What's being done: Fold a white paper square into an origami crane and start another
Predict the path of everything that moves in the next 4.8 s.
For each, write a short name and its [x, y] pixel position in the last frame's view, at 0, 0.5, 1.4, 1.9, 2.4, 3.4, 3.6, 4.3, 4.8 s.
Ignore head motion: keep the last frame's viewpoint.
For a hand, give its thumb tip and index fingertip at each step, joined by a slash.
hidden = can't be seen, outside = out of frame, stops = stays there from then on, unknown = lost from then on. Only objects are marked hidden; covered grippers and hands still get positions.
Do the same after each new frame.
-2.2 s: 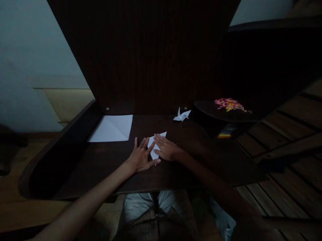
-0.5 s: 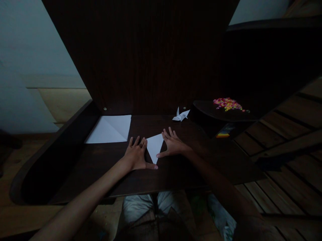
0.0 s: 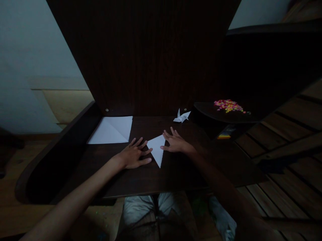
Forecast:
white paper square: [157, 148] [158, 147] [156, 138] [156, 137] [154, 135] [153, 133] [153, 132] [154, 131] [152, 133]
left hand: [151, 161]/[152, 150] [147, 147]/[149, 139] [146, 135]/[148, 136] [148, 136]/[148, 136] [148, 139]/[148, 131] [153, 141]/[150, 133] [156, 146]/[150, 132] [154, 144]/[151, 132] [157, 148]/[156, 139]
right hand: [159, 148]/[162, 134] [161, 148]/[161, 132] [163, 138]/[160, 132] [164, 135]/[164, 131] [166, 132]/[165, 128] [165, 133]/[166, 128] [164, 132]/[167, 128] [165, 131]/[167, 129] [160, 136]/[165, 134]

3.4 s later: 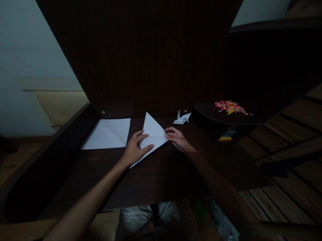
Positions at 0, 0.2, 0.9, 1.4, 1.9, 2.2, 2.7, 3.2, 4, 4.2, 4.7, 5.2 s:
left hand: [152, 146]/[149, 136] [155, 151]/[149, 136] [153, 149]/[150, 136] [157, 153]/[155, 143] [156, 152]/[156, 146] [156, 154]/[155, 149] stops
right hand: [165, 136]/[166, 131] [164, 136]/[166, 131] [165, 135]/[167, 133] [160, 140]/[165, 137] [158, 141]/[162, 140] [158, 143]/[161, 141] [159, 141]/[161, 141] [183, 121]/[182, 117] [182, 121]/[181, 120] stops

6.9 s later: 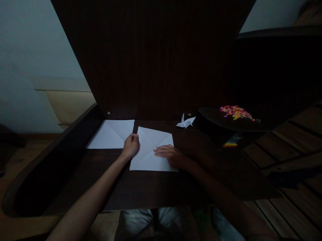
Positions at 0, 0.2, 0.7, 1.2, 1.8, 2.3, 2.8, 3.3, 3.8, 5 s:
white paper square: [152, 149] [152, 149] [153, 149] [153, 149] [154, 155] [154, 155] [157, 155] [157, 155] [156, 154] [160, 155]
left hand: [138, 135]/[139, 138] [137, 136]/[138, 139] [140, 143]/[141, 136] [140, 143]/[142, 138] [139, 149]/[148, 148] [135, 149]/[148, 149] [154, 168]/[159, 149] [151, 166]/[159, 150] [149, 155]/[154, 147] [158, 162]/[160, 149]
right hand: [167, 158]/[154, 156] [168, 158]/[154, 155] [165, 155]/[155, 154] [166, 153]/[155, 149] [165, 155]/[157, 144] [161, 168]/[155, 156] [162, 168]/[155, 153] [164, 167]/[156, 154] [163, 165]/[156, 154] [165, 158]/[158, 152]

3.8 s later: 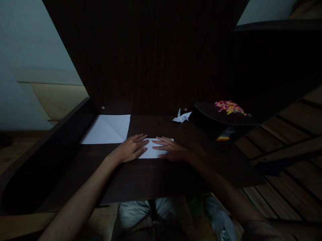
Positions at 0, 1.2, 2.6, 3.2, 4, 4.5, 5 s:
left hand: [146, 150]/[150, 142] [155, 156]/[156, 144] [155, 155]/[154, 141] [156, 155]/[154, 143] [161, 156]/[167, 144] [169, 164]/[169, 144] [169, 165]/[169, 144]
right hand: [159, 159]/[152, 149] [161, 152]/[154, 147] [162, 160]/[155, 143] [163, 147]/[157, 141] [174, 157]/[166, 148] [177, 158]/[171, 148] [171, 158]/[167, 149]

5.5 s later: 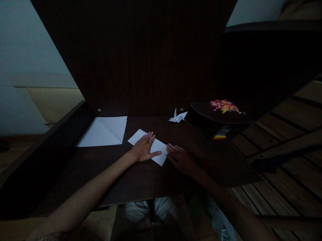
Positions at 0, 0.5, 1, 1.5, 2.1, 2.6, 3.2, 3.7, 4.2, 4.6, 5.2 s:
white paper square: [150, 146] [150, 146] [148, 146] [151, 146] [148, 145] [145, 145] [148, 145] [150, 149] [149, 153] [148, 152] [151, 153]
left hand: [161, 154]/[156, 136] [151, 143]/[143, 130] [160, 152]/[161, 142] [148, 139]/[148, 132] [128, 126]/[131, 124] [136, 130]/[136, 130] [144, 138]/[142, 127] [144, 143]/[146, 142] [147, 147]/[154, 144] [142, 145]/[150, 141] [152, 165]/[154, 144]
right hand: [168, 156]/[164, 150] [168, 156]/[164, 150] [168, 156]/[163, 150] [168, 155]/[164, 150] [149, 161]/[150, 143] [148, 157]/[148, 148] [153, 148]/[151, 134] [157, 143]/[156, 141] [156, 147]/[151, 143] [156, 154]/[151, 143] [156, 153]/[151, 145]

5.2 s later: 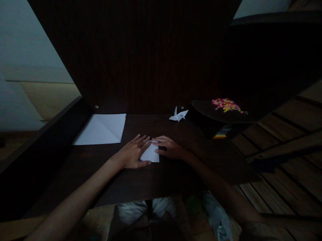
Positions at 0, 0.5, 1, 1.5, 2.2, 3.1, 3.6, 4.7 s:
left hand: [151, 164]/[154, 143] [151, 164]/[153, 144] [151, 163]/[153, 143] [152, 162]/[153, 143] [150, 162]/[154, 146] [149, 162]/[155, 148] [151, 163]/[155, 147] [137, 147]/[150, 143]

